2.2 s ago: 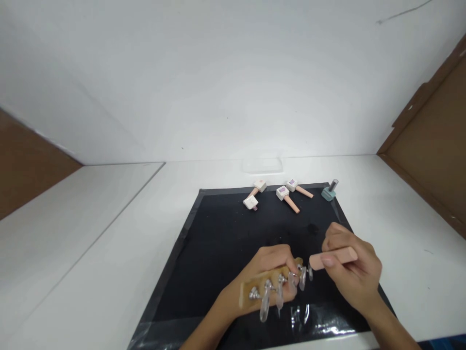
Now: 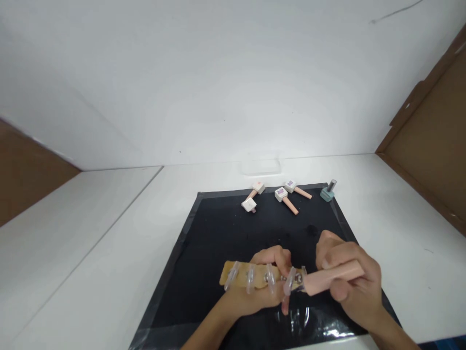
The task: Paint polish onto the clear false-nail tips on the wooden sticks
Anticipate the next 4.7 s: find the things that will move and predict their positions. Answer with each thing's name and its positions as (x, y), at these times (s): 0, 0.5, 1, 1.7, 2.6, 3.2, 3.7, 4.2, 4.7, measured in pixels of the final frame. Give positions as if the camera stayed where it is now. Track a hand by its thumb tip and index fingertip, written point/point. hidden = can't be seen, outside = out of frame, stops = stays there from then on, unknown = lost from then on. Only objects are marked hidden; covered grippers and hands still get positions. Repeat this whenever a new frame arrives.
wooden stick with clear false-nail tips: (263, 277) (267, 277) (279, 284) (278, 281) (278, 279) (278, 283) stops
pink polish brush cap: (332, 277) (335, 267) (328, 278) (337, 278) (343, 271) (342, 268) (336, 282) (346, 267) (334, 284)
left hand: (290, 293)/(281, 283) (285, 292)/(275, 282) (290, 301)/(282, 288) (294, 297)/(283, 285) (293, 295)/(283, 282) (295, 298)/(283, 283) (296, 299)/(284, 284) (297, 303)/(285, 287) (297, 305)/(284, 287)
right hand: (330, 286)/(322, 273) (342, 276)/(327, 264) (333, 281)/(324, 276) (336, 283)/(331, 286) (343, 284)/(333, 281) (343, 281)/(335, 277) (344, 290)/(333, 285) (342, 267)/(338, 271) (342, 286)/(334, 285)

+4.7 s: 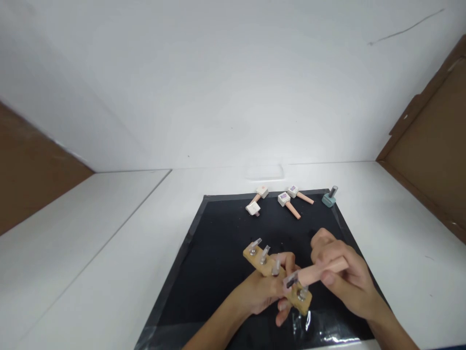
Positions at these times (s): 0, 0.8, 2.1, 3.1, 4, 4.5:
wooden stick with clear false-nail tips: (277, 277) (276, 283) (273, 291) (260, 272) (267, 286) (270, 288)
pink polish brush cap: (322, 271) (311, 198) hidden (306, 257) (311, 255) (313, 253)
white polish bottle with pink cap and purple label: (288, 203) (288, 203) hidden (269, 196) stops
left hand: (292, 292)/(282, 280) (291, 298)/(282, 284) (295, 312)/(283, 294) (287, 283)/(275, 271) (290, 280)/(283, 286) (288, 280)/(285, 284)
right hand: (328, 272)/(322, 273) (300, 213)/(299, 215) unknown

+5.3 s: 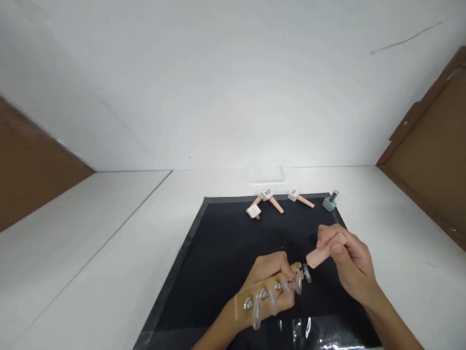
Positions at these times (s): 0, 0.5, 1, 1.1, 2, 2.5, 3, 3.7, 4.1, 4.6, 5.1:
wooden stick with clear false-nail tips: (271, 290) (269, 289) (267, 276) (268, 275) (268, 275) (273, 280) stops
pink polish brush cap: (325, 251) (319, 249) (323, 261) (319, 264) (318, 257) (327, 255) (316, 267) (323, 268) (319, 276) (322, 274) (318, 269)
left hand: (290, 282)/(287, 288) (296, 288)/(284, 291) (288, 289)/(279, 281) (289, 289)/(280, 280) (287, 286)/(275, 281) (283, 290)/(276, 282) (285, 291)/(280, 282) (281, 292)/(276, 285) (285, 290)/(278, 283) (285, 292)/(277, 284) (280, 293)/(278, 285)
right hand: (330, 243)/(318, 255) (325, 241)/(313, 252) (337, 256)/(316, 266) (332, 259)/(312, 268) (324, 253)/(309, 260) (318, 257)/(321, 261) (304, 273)/(306, 283) (311, 275)/(314, 279) (311, 282)/(311, 293) (310, 280)/(311, 288) (313, 279)/(306, 273)

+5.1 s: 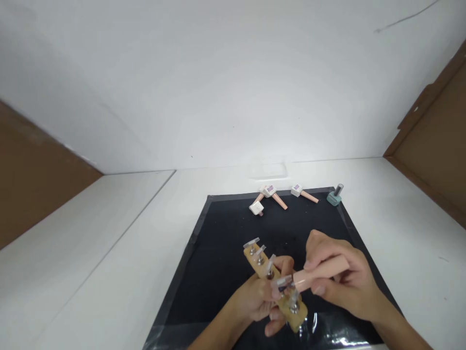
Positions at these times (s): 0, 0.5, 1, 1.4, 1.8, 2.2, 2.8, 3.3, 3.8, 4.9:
wooden stick with clear false-nail tips: (275, 282) (271, 284) (272, 285) (273, 292) (271, 303) (274, 305) (278, 306) (275, 309) (274, 297) (260, 265)
pink polish brush cap: (320, 273) (329, 267) (323, 270) (325, 260) (333, 256) (329, 275) (327, 273) (328, 259) (324, 266) (318, 229)
left hand: (280, 296)/(279, 286) (274, 299)/(274, 287) (274, 302)/(272, 287) (290, 321)/(282, 298) (303, 307)/(289, 306) (304, 302)/(290, 303) (300, 302)/(294, 303) (298, 303)/(294, 306) (297, 295)/(289, 297) (291, 252)/(283, 245)
right hand: (313, 286)/(306, 277) (310, 272)/(313, 274) (309, 275)/(310, 278) (316, 258)/(321, 282) (321, 254)/(334, 281) (307, 273)/(337, 296) (309, 268)/(335, 289) (312, 257)/(335, 280) (308, 267)/(335, 291) (300, 247)/(303, 231)

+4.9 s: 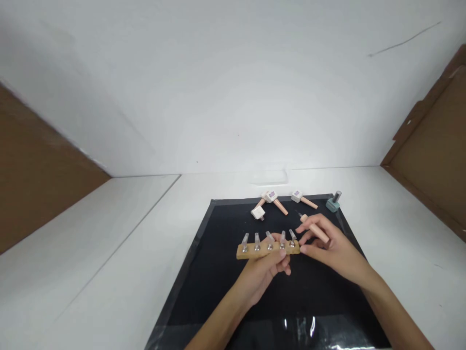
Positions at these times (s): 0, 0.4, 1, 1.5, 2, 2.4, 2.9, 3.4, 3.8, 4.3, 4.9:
wooden stick with clear false-nail tips: (268, 250) (273, 243) (278, 255) stops
pink polish brush cap: (315, 229) (312, 229) (305, 231) (310, 231) (308, 244) (304, 250) (293, 257) (297, 253) (299, 258) (314, 246) (324, 247)
uncapped white polish bottle: (258, 212) (258, 212) (258, 212) (258, 220) (263, 238) (262, 238) (268, 241) (266, 241) (268, 246) (253, 231) (250, 216)
left hand: (292, 248)/(284, 244) (291, 255)/(283, 244) (251, 226)/(262, 206) (255, 223)/(266, 212) (269, 247)/(259, 230) (266, 243)/(261, 226) (272, 242)/(269, 228) (268, 244)/(267, 225) (271, 251)/(270, 232) (257, 237)/(253, 221) (255, 222)/(250, 212)
right hand: (299, 245)/(302, 231) (293, 248)/(306, 227) (293, 254)/(300, 231) (304, 254)/(303, 232) (296, 245)/(298, 240) (293, 252)/(291, 249) (288, 261)/(276, 258) (288, 255)/(283, 250) (288, 254)/(287, 262) (311, 241)/(303, 243) (326, 236)/(312, 243)

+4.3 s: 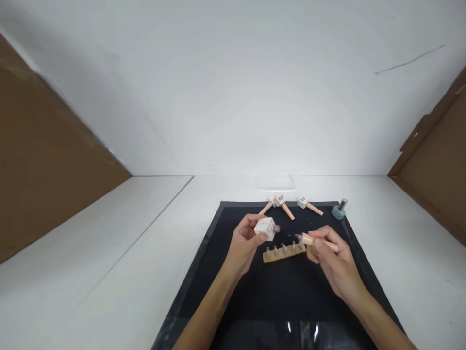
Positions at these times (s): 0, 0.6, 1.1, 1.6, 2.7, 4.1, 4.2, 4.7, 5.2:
wooden stick with clear false-nail tips: (284, 253) (284, 253) (284, 253) (284, 253) (296, 242) (261, 248) (263, 251) (264, 258) (263, 251)
pink polish brush cap: (319, 243) (328, 244) (330, 240) (326, 238) (333, 224) (330, 236) (329, 235) (323, 234) (321, 233)
uncapped white polish bottle: (265, 228) (260, 217) (264, 215) (267, 219) (263, 216) stops
left hand: (269, 232)/(264, 219) (264, 222)/(260, 213) (266, 219)/(268, 211) (268, 222)/(272, 211) (281, 250)/(278, 222) (299, 249)/(285, 248) (300, 252)/(289, 252) (300, 261)/(292, 264) (294, 257)/(286, 260)
right hand: (317, 238)/(309, 241) (330, 234)/(317, 241) (329, 230)/(317, 236) (326, 229)/(314, 236) (318, 249)/(329, 232) (337, 230)/(319, 242) (338, 227)/(319, 236) (325, 231)/(321, 237) (320, 234)/(314, 235)

